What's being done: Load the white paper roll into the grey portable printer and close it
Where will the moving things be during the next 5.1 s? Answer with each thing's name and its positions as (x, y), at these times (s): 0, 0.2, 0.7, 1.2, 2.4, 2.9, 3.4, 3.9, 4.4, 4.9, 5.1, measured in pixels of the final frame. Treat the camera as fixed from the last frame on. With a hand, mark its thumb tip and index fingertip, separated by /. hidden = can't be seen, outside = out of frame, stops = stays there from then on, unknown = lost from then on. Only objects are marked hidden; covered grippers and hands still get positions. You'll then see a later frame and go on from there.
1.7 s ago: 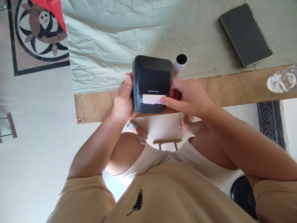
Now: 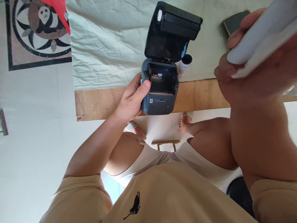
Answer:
grey portable printer: (160, 81) (161, 80) (161, 80) (161, 80) (163, 85) (169, 85) (167, 82) (170, 85) (168, 87) stops
thick white paper roll with narrow core: (262, 36) (234, 43) (209, 54) stops
thin white paper roll with wide black core: (184, 64) (184, 64) (184, 64) (184, 64) (180, 85) (172, 81) (166, 85) (170, 89) hidden hidden hidden
left hand: (147, 75)/(159, 77) (149, 74)/(159, 77) (148, 76)/(158, 75) (147, 74)/(159, 75) (157, 87)/(164, 79) (164, 78)/(167, 80) (168, 97)/(156, 62) (166, 105)/(159, 63) (166, 91)/(162, 78) (168, 92)/(163, 77) (169, 86)/(165, 76)
right hand: (245, 29)/(222, 43) (214, 50)/(224, 47) (197, 65)/(207, 47) (184, 75)/(185, 51) (180, 94)/(177, 79) (178, 83)/(172, 86) (174, 97)/(170, 98) (216, 69)/(214, 58) (176, 95)/(173, 62) (176, 95)/(173, 64) (176, 95)/(172, 65)

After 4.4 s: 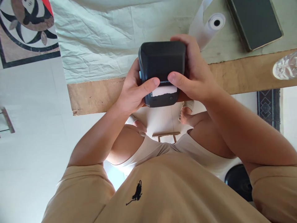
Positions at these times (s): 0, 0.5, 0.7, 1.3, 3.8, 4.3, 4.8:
grey portable printer: (161, 73) (162, 74) (162, 74) (161, 67) stops
thick white paper roll with narrow core: (207, 30) (207, 30) (207, 30) (207, 30) (207, 30) (207, 30) (193, 48)
left hand: (159, 77)/(155, 64) (161, 78)/(156, 63) (161, 71)/(158, 62) (142, 57)/(155, 35) (146, 55)/(159, 56) (147, 55)/(161, 58) (146, 57)/(161, 58)
right hand: (169, 81)/(167, 44) (169, 81)/(167, 47) (169, 81)/(166, 48) (168, 75)/(168, 33) unknown

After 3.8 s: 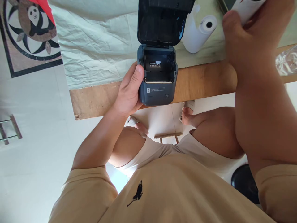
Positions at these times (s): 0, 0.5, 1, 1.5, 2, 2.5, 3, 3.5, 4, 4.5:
thick white paper roll with narrow core: (200, 33) (200, 33) (187, 50) (193, 46) (193, 46) (195, 46) (180, 57) (160, 72) (155, 77) (161, 82)
left hand: (142, 59)/(154, 60) (142, 60)/(156, 62) (141, 62)/(156, 62) (143, 62)/(155, 62) (142, 61)/(155, 63) (143, 62)/(155, 64) (146, 66)/(154, 63) (148, 72)/(153, 66) (156, 86)/(145, 52) (156, 92)/(148, 55)

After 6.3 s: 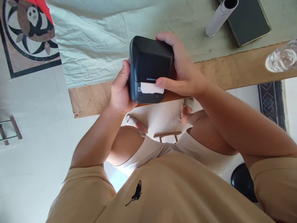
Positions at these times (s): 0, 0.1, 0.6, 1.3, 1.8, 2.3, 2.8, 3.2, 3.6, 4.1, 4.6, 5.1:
grey portable printer: (151, 69) (152, 72) (153, 64) (159, 73) (152, 64) (153, 65) stops
thick white paper roll with narrow core: hidden hidden (152, 69) (160, 78) (206, 19) (194, 33) (188, 36) stops
thin white paper roll with wide black core: (221, 17) (221, 17) (221, 17) (221, 17) (221, 17) (221, 17) (221, 17) (215, 18) (216, 23) (172, 48) (157, 53) (157, 63)
right hand: (156, 85)/(151, 41) (155, 91)/(151, 40) (164, 61)/(172, 40) (161, 81)/(164, 75) (197, 38)/(190, 19) (176, 48)/(191, 34) (215, 21)/outside (209, 41)/(212, 1) (209, 43)/(207, 16) (173, 55)/(173, 37) (160, 62)/(150, 56) (170, 65)/(152, 52)

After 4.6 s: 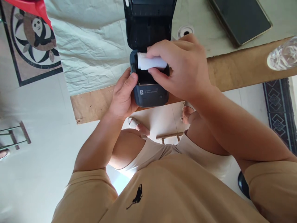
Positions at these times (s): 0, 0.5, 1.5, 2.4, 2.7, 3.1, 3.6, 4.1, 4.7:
thin white paper roll with wide black core: (152, 61) (152, 70) (152, 81) hidden hidden hidden hidden hidden (154, 75)
left hand: (137, 67)/(146, 70) (136, 67)/(146, 68) (152, 91)/(143, 68) (138, 75)/(144, 70) (139, 74)/(145, 70) (136, 74)/(142, 61) (125, 63)/(143, 66) (123, 60)/(145, 67) (136, 67)/(148, 67)
right hand: (156, 67)/(146, 61) (167, 69)/(148, 58) (183, 48)/(170, 31) (155, 83)/(152, 52) (154, 88)/(153, 53) (154, 88)/(153, 50) (158, 82)/(154, 42) (158, 91)/(156, 45) (172, 59)/(171, 57)

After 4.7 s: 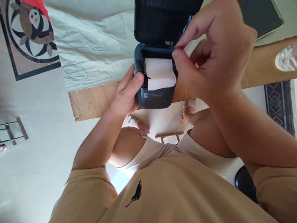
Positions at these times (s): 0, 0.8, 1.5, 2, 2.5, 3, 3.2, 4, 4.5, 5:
thick white paper roll with narrow core: (191, 31) (191, 31) (191, 31) (191, 31) (187, 36) (190, 38) (189, 39) (233, 12) (226, 11) (228, 13)
thin white paper roll with wide black core: (160, 71) (228, 18) (214, 19) (203, 40) stops
left hand: (140, 63)/(152, 63) (138, 64)/(150, 64) (140, 62)/(153, 65) (141, 62)/(153, 66) (141, 63)/(153, 67) (140, 56)/(153, 60) (139, 55)/(153, 60) (141, 58)/(154, 65) (143, 62)/(154, 66) (142, 63)/(153, 67)
right hand: (179, 55)/(178, 52) outside/(202, 15) (202, 40)/(212, 7) (201, 43)/(201, 7) (187, 52)/(189, 22) (184, 55)/(187, 34) (183, 57)/(187, 35) outside outside outside

